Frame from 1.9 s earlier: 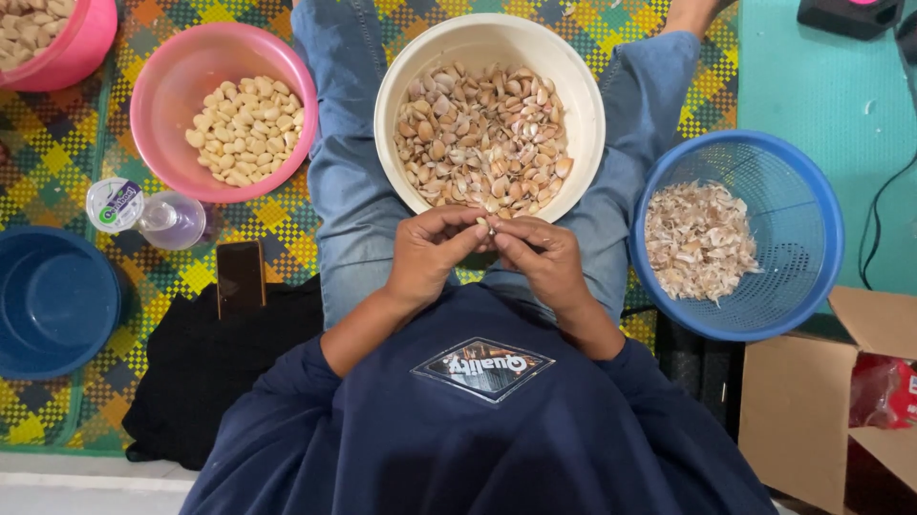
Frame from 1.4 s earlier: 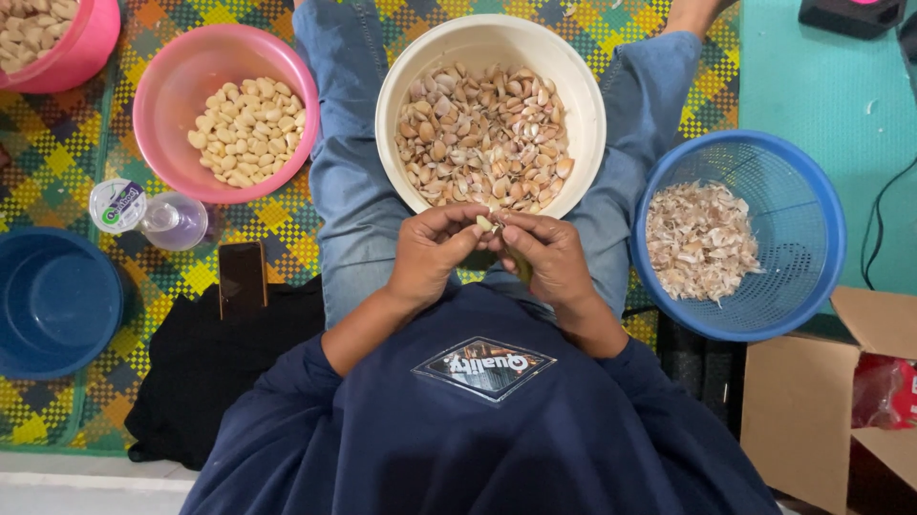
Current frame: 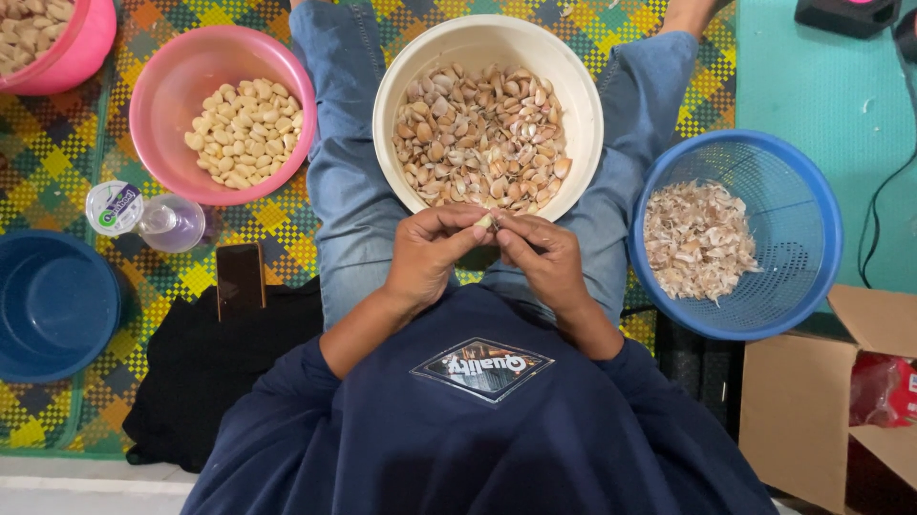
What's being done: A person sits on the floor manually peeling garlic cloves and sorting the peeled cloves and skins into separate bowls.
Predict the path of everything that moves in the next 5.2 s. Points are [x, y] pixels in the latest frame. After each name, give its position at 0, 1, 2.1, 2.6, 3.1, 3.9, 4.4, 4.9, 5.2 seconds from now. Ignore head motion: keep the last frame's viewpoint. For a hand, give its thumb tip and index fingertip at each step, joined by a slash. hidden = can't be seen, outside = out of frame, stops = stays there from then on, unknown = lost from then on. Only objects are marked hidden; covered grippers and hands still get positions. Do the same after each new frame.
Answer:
left hand: [485, 228]/[478, 213] [489, 236]/[482, 223] [493, 239]/[477, 228] [491, 241]/[484, 238] [489, 240]/[483, 241] [496, 246]/[484, 244] [483, 235]/[477, 227] stops

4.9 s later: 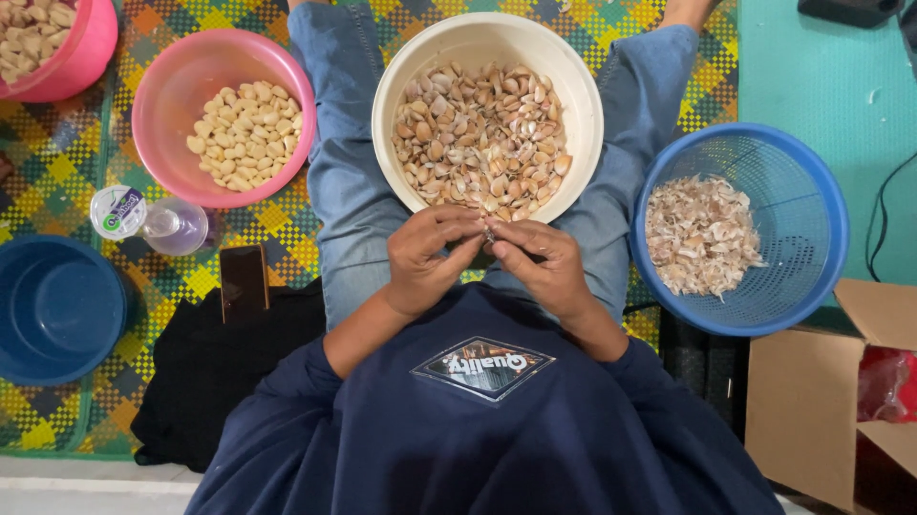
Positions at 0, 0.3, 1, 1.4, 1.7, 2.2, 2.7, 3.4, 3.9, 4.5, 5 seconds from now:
small knife with yellow-green and red handle: hidden hidden hidden hidden hidden [805, 246] [789, 239] [742, 199] [761, 225] [758, 228] [772, 230]
garlic clove: [483, 225] [485, 225] [484, 223] [481, 223] [426, 194] hidden hidden hidden hidden hidden hidden
left hand: [486, 231]/[482, 225] [486, 230]/[481, 226] [485, 227]/[481, 229] [487, 233]/[480, 229] [428, 198]/[423, 197] [268, 147]/[256, 130] [392, 173]/[387, 157] [478, 168]/[482, 155] [466, 167]/[468, 154] stops
right hand: [493, 247]/[491, 222] [494, 244]/[489, 222] [494, 236]/[489, 220] [522, 219]/[521, 204] [687, 190]/[682, 172] [797, 228]/[796, 276] [786, 221]/[784, 209] [745, 206]/[750, 161] [756, 211]/[752, 206] [751, 219]/[746, 205] [766, 222]/[777, 194]

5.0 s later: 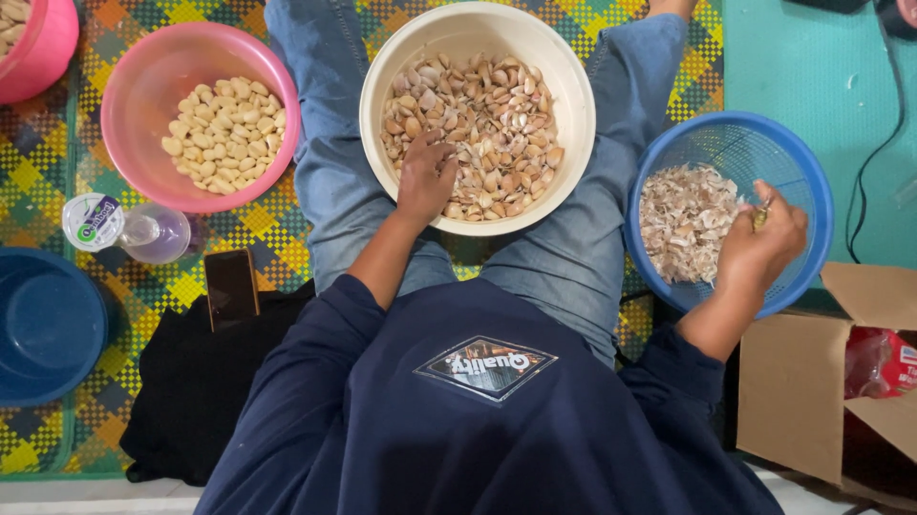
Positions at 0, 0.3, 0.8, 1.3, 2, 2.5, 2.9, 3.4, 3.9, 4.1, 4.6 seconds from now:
small knife with yellow-green and red handle: [759, 216] [752, 218] [757, 218] [771, 216] [742, 203] [520, 179] stops
left hand: [452, 159]/[455, 150] [453, 159]/[455, 149] [453, 159]/[456, 151] [453, 160]/[457, 151] [441, 151]/[440, 139] [429, 147]/[428, 134] [439, 151]/[438, 140] [465, 176]/[469, 169] [435, 146]/[429, 137] [433, 150]/[432, 128] [460, 178]/[456, 171]
right hand: [754, 208]/[764, 181] [747, 214]/[757, 182] [737, 199]/[742, 226] [765, 191]/[767, 234] [717, 185]/[718, 187] [494, 139]/[495, 128] [518, 142]/[509, 135] [518, 143]/[512, 134] [530, 127]/[515, 129] [526, 130]/[511, 132] [521, 133]/[511, 135]

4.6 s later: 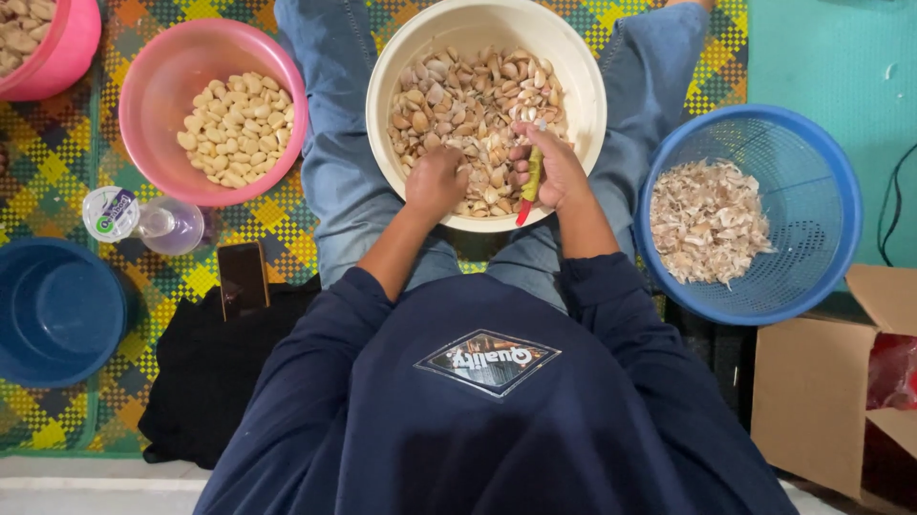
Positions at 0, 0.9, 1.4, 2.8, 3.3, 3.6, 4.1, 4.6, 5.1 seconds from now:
small knife with yellow-green and red handle: [532, 179] [525, 187] [503, 174] hidden hidden hidden hidden hidden hidden
garlic clove: hidden [445, 148] [460, 153] [467, 154] [467, 153] [466, 154] [471, 160] stops
left hand: [466, 172]/[462, 166] [442, 145]/[449, 135] [444, 141]/[456, 125] [461, 155]/[462, 143] [459, 157]/[461, 146] [459, 159]/[459, 148] stops
right hand: [526, 127]/[517, 129] [524, 136]/[521, 129] [473, 171]/[478, 151] [490, 166]/[480, 148] [484, 173]/[472, 150] [484, 173]/[472, 150] [487, 175]/[477, 154] stops

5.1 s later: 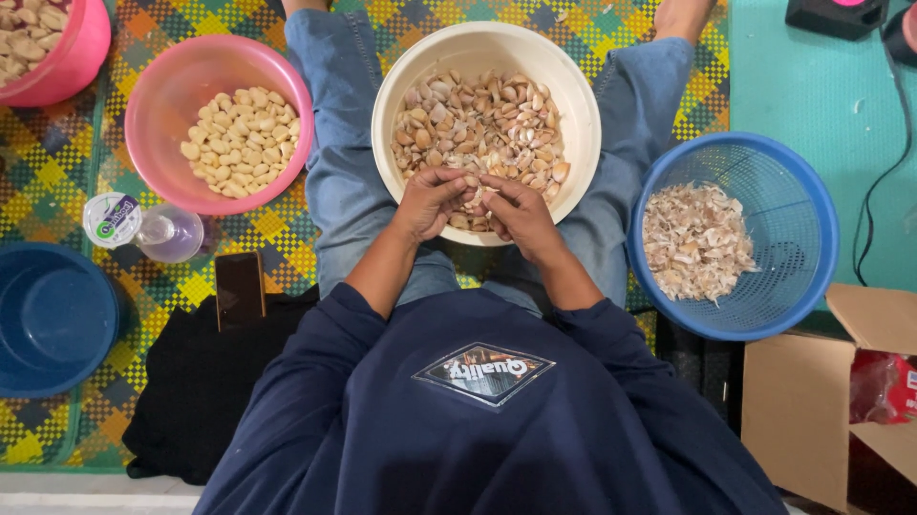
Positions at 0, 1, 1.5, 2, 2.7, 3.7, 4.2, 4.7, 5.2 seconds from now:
left hand: [463, 183]/[459, 174] [465, 178]/[461, 166] [479, 186]/[471, 169] [474, 181]/[468, 171] [481, 185]/[479, 170] [480, 188]/[478, 178] stops

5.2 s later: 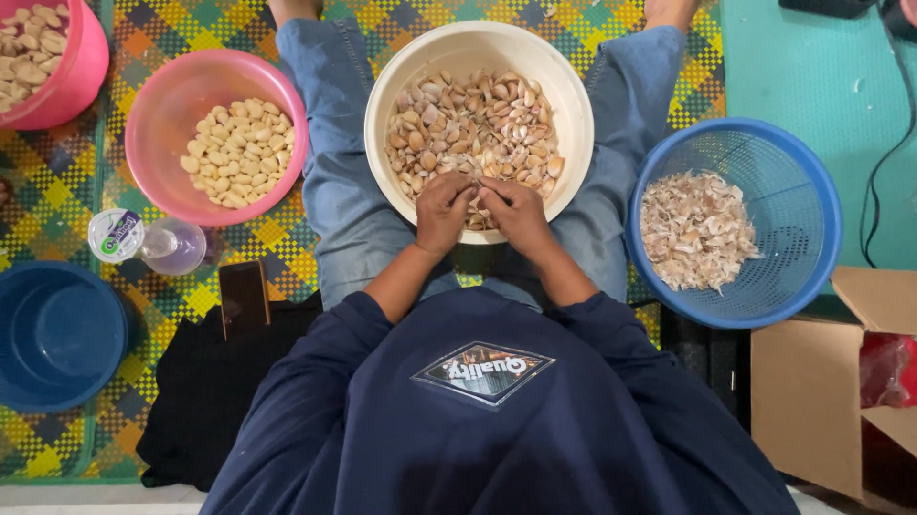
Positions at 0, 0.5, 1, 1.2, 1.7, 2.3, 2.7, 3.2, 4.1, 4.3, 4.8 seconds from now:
small knife with yellow-green and red handle: hidden hidden hidden [498, 196] [503, 208] [509, 222] [516, 222] [596, 218] [742, 210] hidden hidden
garlic clove: [476, 185] [473, 183] [474, 184] [473, 185] [478, 185] [470, 183] [456, 177] [458, 170] [458, 168] [461, 168] [474, 173]
piece of garlic skin: hidden hidden hidden hidden hidden [486, 196] [491, 186] [703, 154] hidden hidden hidden
left hand: [475, 188]/[473, 182] [474, 187]/[472, 182] [472, 189]/[472, 184] [472, 190]/[472, 184] [477, 191]/[475, 184] [468, 180]/[467, 173] [451, 174]/[457, 165] [449, 174]/[459, 159] [453, 172]/[459, 157] [449, 172]/[457, 156] [462, 176]/[466, 164]
right hand: [479, 190]/[475, 178] [482, 193]/[476, 176] [480, 194]/[475, 179] [479, 189]/[477, 178] [482, 188]/[478, 185] [494, 183]/[495, 180] [501, 180]/[503, 180] [708, 171]/[713, 155] [724, 198]/[724, 210] [662, 158]/[650, 172] [489, 189]/[482, 170]

